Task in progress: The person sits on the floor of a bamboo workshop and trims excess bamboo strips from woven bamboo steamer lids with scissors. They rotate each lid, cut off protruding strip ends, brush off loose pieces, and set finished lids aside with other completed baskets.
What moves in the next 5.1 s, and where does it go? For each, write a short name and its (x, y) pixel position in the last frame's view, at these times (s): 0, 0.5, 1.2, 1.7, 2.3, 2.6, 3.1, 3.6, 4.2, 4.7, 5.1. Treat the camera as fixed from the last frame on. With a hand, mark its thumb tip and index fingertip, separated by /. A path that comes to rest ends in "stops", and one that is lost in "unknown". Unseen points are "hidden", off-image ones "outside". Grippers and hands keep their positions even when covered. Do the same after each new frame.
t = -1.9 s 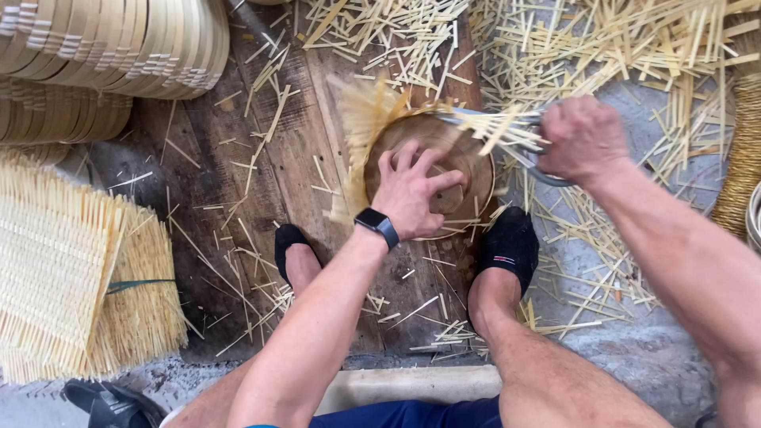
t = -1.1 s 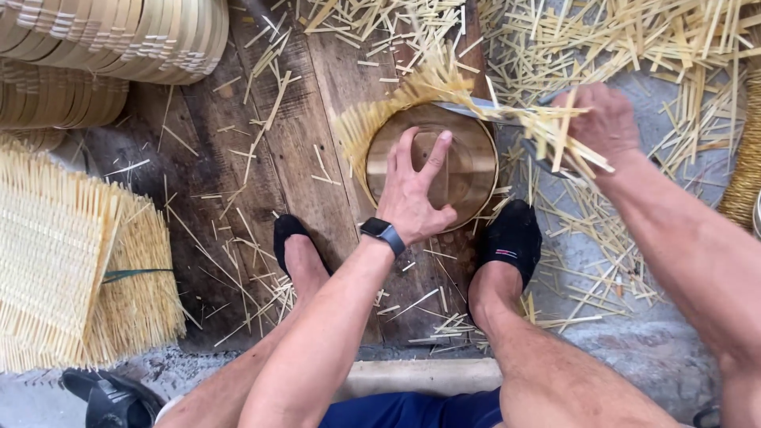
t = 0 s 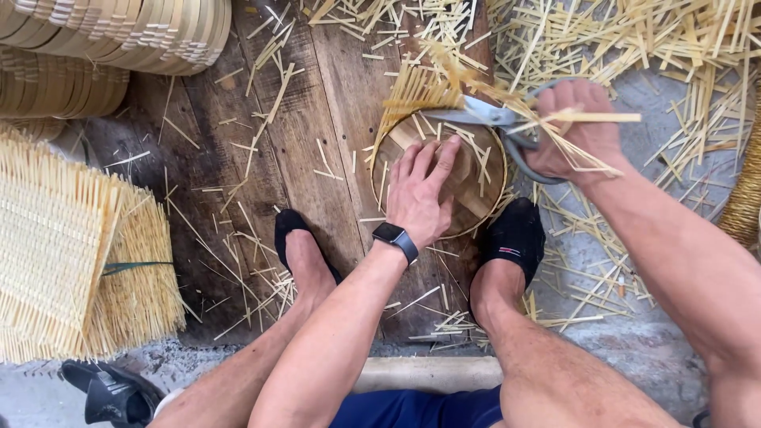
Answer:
large grey metal scissors: (505, 119) (501, 117) (511, 116) (646, 60) (631, 97) stops
round wooden mold with handle: (439, 172) (435, 174) (439, 180) (428, 181) (459, 175) (462, 177) (456, 164) (443, 133) (469, 150) (600, 119) (602, 143)
round woven bamboo lid: (439, 170) (435, 174) (440, 180) (429, 180) (459, 178) (463, 178) (458, 163) (445, 132) (455, 129) (420, 144) (425, 141)
left hand: (445, 197)/(456, 137) (435, 201)/(461, 148) (434, 219)/(478, 186) (461, 204)/(427, 141) (453, 103)/(438, 113) (451, 108)/(437, 115) (398, 169)/(391, 165) (418, 194)/(422, 191) (425, 155)/(424, 126) (348, 168)/(363, 160) (372, 206)/(398, 188)
right hand: (541, 124)/(554, 116) (534, 122)/(552, 110) (540, 131)/(573, 100) (618, 90)/(646, 112) (499, 145)/(510, 143) (508, 146)/(523, 138) (518, 161)/(527, 157) (503, 159)/(505, 165) (466, 166)/(497, 140) (605, 130)/(661, 112) (586, 140)/(656, 97)

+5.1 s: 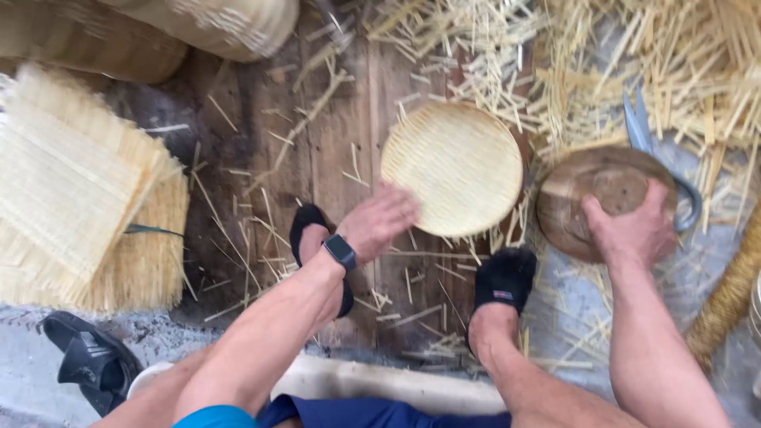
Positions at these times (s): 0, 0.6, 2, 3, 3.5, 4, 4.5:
round wooden mold with handle: (606, 203) (626, 208) (445, 177) (444, 229) hidden hidden hidden
round woven bamboo lid: (452, 169) outside hidden hidden hidden hidden hidden
woven bamboo lid mat: (69, 178) (69, 178) (69, 178) (356, 139) (434, 166) (442, 155) (456, 180)
left hand: (389, 217)/(419, 205) outside (303, 182)/(292, 159) (385, 224)/(396, 199) (367, 169)/(353, 154) (370, 163)/(333, 136) (320, 144)/(277, 114)
right hand: (588, 199)/(652, 176) (605, 201)/(672, 182) (515, 191)/(506, 186) (563, 177)/(525, 171) (501, 179)/(506, 161) (739, 273)/outside outside

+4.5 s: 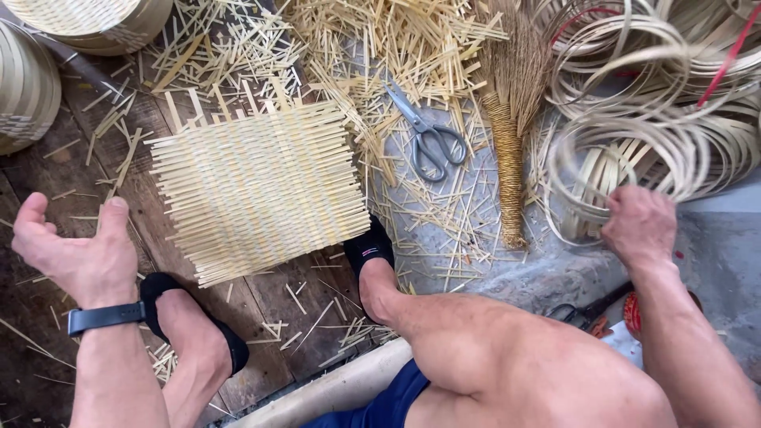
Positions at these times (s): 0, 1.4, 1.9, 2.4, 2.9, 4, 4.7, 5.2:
woven bamboo lid mat: (259, 188) (259, 188) (259, 188) (259, 188) (259, 188) (239, 168) (260, 191) (221, 140)
thin bamboo hoop: (630, 166) (294, 182) (265, 184) (264, 191) (270, 185) (248, 179) (272, 198) hidden
left hand: (116, 215)/(42, 202) (195, 180)/(221, 197) (193, 193)/(197, 191) (216, 209)/(208, 203) (225, 210)/(220, 208) (231, 139)/(231, 134) (247, 144)/(247, 158) (263, 182)/(265, 166)
right hand: (603, 205)/(606, 210) (344, 87)/(358, 129) (327, 151)/(326, 140) (324, 164)/(326, 152) (326, 158)/(326, 146) (257, 253)/(235, 214) (265, 122)/(265, 133) (445, 112)/(455, 120)

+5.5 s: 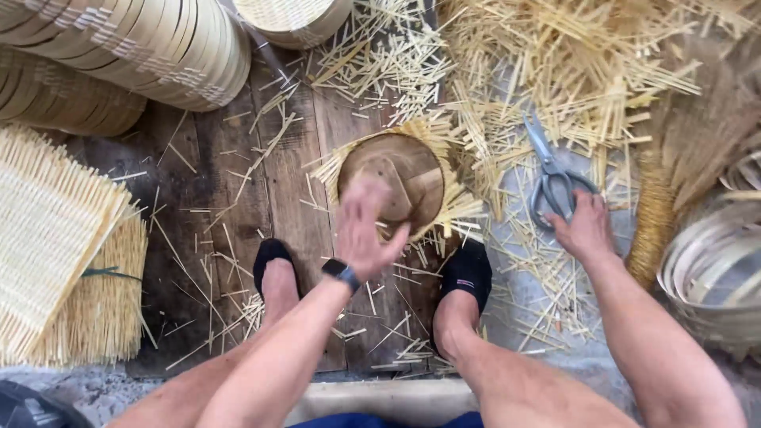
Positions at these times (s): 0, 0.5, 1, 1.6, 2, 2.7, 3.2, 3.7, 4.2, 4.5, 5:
large grey metal scissors: (553, 175) (552, 213) (473, 183) (487, 183) (484, 185) (487, 171) (468, 181) (467, 178) (477, 177) (476, 181) (483, 183)
round wooden mold with handle: (391, 187) (404, 181) (405, 196) (410, 199) (405, 194) (413, 194) (408, 193) (411, 196) (403, 196) (408, 203) (409, 202)
woven bamboo lid mat: (396, 187) (413, 183) (410, 200) (415, 201) (404, 193) (410, 188) (403, 189) (406, 190) (402, 183) (409, 191) (414, 193)
left hand: (404, 235)/(396, 202) (409, 199)/(414, 151) (415, 215)/(411, 165) (406, 224)/(428, 177) (426, 224)/(413, 176) (439, 210)/(375, 161) (432, 206)/(372, 173) (426, 218)/(386, 168) (407, 227)/(405, 166) (402, 232)/(421, 175) (401, 232)/(431, 189)
right hand: (551, 216)/(575, 193) (530, 241)/(548, 229) (481, 200)/(510, 188) (509, 189)/(520, 191) (504, 189)/(518, 193) (486, 195)/(522, 179) (475, 202)/(507, 193) (491, 190)/(503, 187) (494, 183)/(515, 187) (504, 183)/(516, 185) (502, 188)/(518, 185)

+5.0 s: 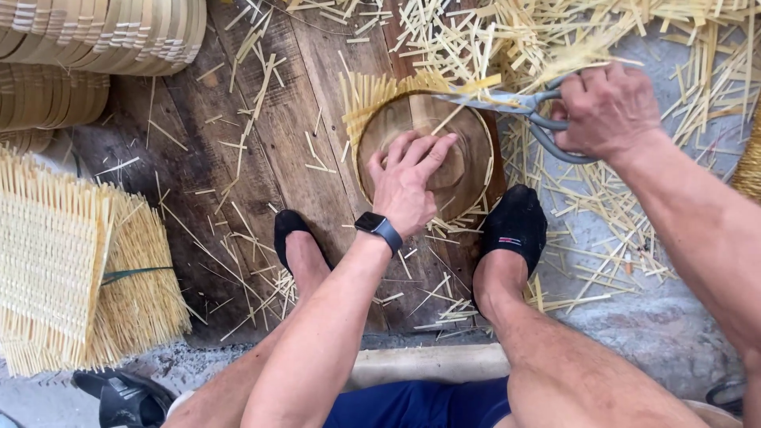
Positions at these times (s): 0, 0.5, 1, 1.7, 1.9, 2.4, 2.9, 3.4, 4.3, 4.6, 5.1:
large grey metal scissors: (526, 106) (515, 107) (503, 102) (513, 113) (500, 111) (530, 102) (609, 47) (645, 27) stops
round wooden mold with handle: (424, 156) (420, 158) (428, 162) (421, 168) (425, 171) (422, 180) (421, 175) (438, 168) (433, 166) (438, 168) (427, 143)
woven bamboo lid mat: (422, 152) (420, 154) (428, 159) (420, 168) (425, 171) (422, 180) (421, 175) (438, 168) (433, 166) (437, 168) (427, 143)
left hand: (421, 193)/(450, 136) (468, 191)/(450, 154) (457, 208)/(455, 178) (437, 184)/(424, 117) (436, 191)/(442, 129) (430, 201)/(451, 148) (432, 203)/(453, 153) (437, 88)/(427, 94) (364, 160)/(363, 161) (377, 166)/(372, 166) (397, 195)/(402, 192)
right hand: (555, 106)/(580, 97) (539, 110)/(572, 97) (531, 109)/(566, 90) (540, 128)/(573, 105) (528, 121)/(557, 97) (545, 117)/(591, 105) (584, 66)/(623, 59) (502, 150)/(506, 141) (499, 161)/(509, 153) (501, 158)/(508, 152) (488, 170)/(488, 171)

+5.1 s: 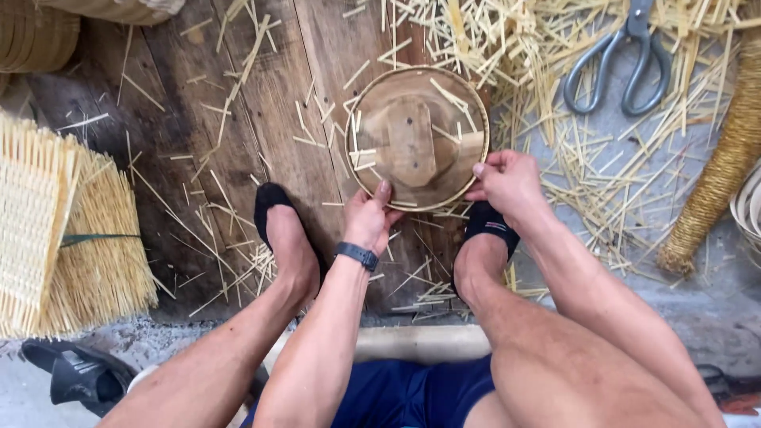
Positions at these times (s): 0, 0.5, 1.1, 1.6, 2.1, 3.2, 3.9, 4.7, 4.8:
round wooden mold with handle: (417, 138) (423, 168) (595, 110) (588, 124) (610, 125) (414, 127) (413, 121) hidden hidden
woven bamboo lid mat: (417, 138) (406, 152) (387, 157) (355, 69) hidden hidden hidden hidden hidden
square woven bamboo mat: (30, 224) (30, 224) (30, 224) (30, 224) (30, 224) (30, 224) outside (401, 131) (400, 132)
left hand: (385, 188)/(390, 185) (373, 163)/(384, 139) (382, 145)/(360, 122) (316, 161)/(329, 134) outside (175, 165)/(109, 128) outside (334, 152)/(315, 135) (338, 151)/(332, 135)
right hand: (475, 168)/(475, 169) (416, 216)/(454, 112) (576, 127)/(621, 99) (555, 135)/(601, 98) (576, 135)/(628, 102) (469, 127)/(464, 134) (496, 131)/(490, 134) (475, 138)/(480, 114) (483, 135)/(493, 113)

